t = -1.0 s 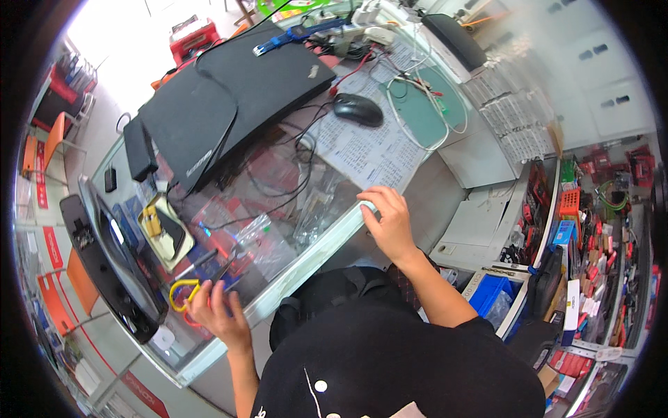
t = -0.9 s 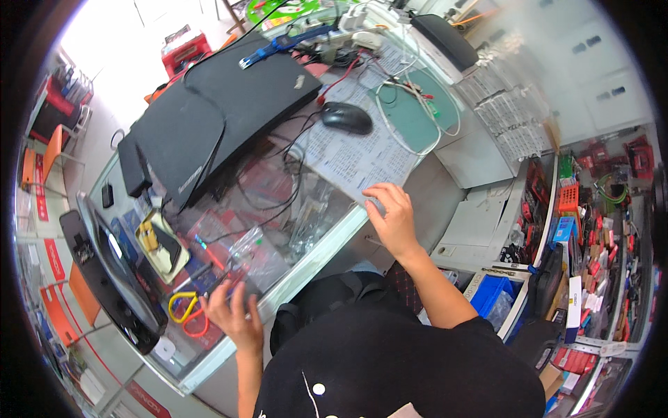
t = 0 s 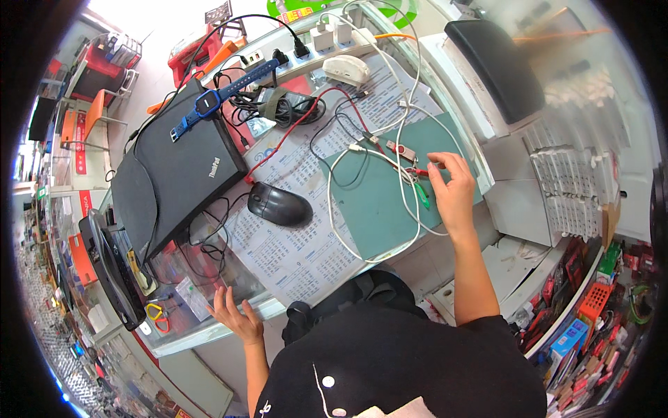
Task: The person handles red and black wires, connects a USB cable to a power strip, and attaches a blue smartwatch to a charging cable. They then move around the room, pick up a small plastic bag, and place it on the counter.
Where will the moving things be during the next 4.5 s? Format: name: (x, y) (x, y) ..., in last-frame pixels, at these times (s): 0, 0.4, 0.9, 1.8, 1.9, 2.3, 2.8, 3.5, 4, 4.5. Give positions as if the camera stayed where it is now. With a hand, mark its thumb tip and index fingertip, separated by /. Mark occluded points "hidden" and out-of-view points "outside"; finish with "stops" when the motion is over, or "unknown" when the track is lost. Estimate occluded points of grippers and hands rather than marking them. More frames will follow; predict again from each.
orange plastic chair with metal legs: (81, 259) (81, 259) (81, 259) (81, 259) (81, 259) (81, 259) (81, 259) (46, 251) (45, 225) (38, 177)
left hand: (243, 300)/(228, 288) (246, 301)/(230, 290) (262, 295)/(240, 286) (184, 384)/(178, 381) (179, 382)/(173, 379) (222, 392)/(226, 392) (126, 332)/(129, 332) (91, 275)/(93, 272) (68, 223)/(70, 224) (64, 183)/(66, 183)
right hand: (432, 169)/(432, 160) (422, 158)/(422, 153) (309, 221)/(303, 216) (155, 372)/(152, 372) (151, 371)/(148, 371) (126, 330)/(123, 331) (189, 287)/(194, 277) (112, 243)/(115, 234) (105, 229)/(107, 221) (108, 199)/(113, 193)

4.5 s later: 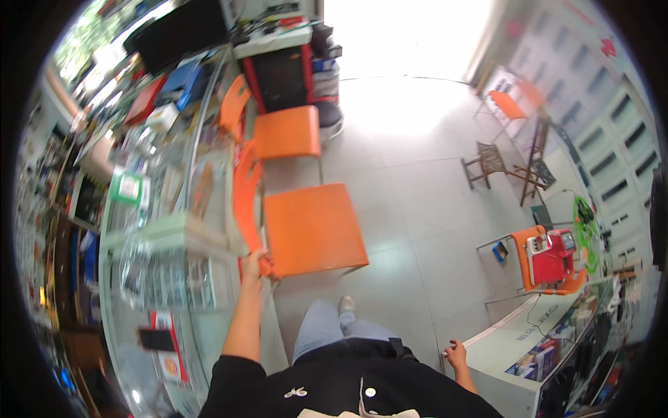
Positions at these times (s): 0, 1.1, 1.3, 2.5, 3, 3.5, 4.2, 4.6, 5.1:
orange plastic chair with metal legs: (307, 229) (290, 217) (301, 211) stops
left hand: (264, 250)/(264, 251) (250, 239)/(241, 240) (341, 241)/(336, 241) (511, 161)/(514, 148) (568, 65)/(578, 46) (562, 65)/(569, 49) (563, 58)/(569, 47) (515, 47)/(521, 31) (362, 341)/(353, 340)
right hand: (445, 349)/(449, 342) (444, 316)/(453, 314) (472, 322)/(471, 321) (471, 317)/(470, 321) unknown

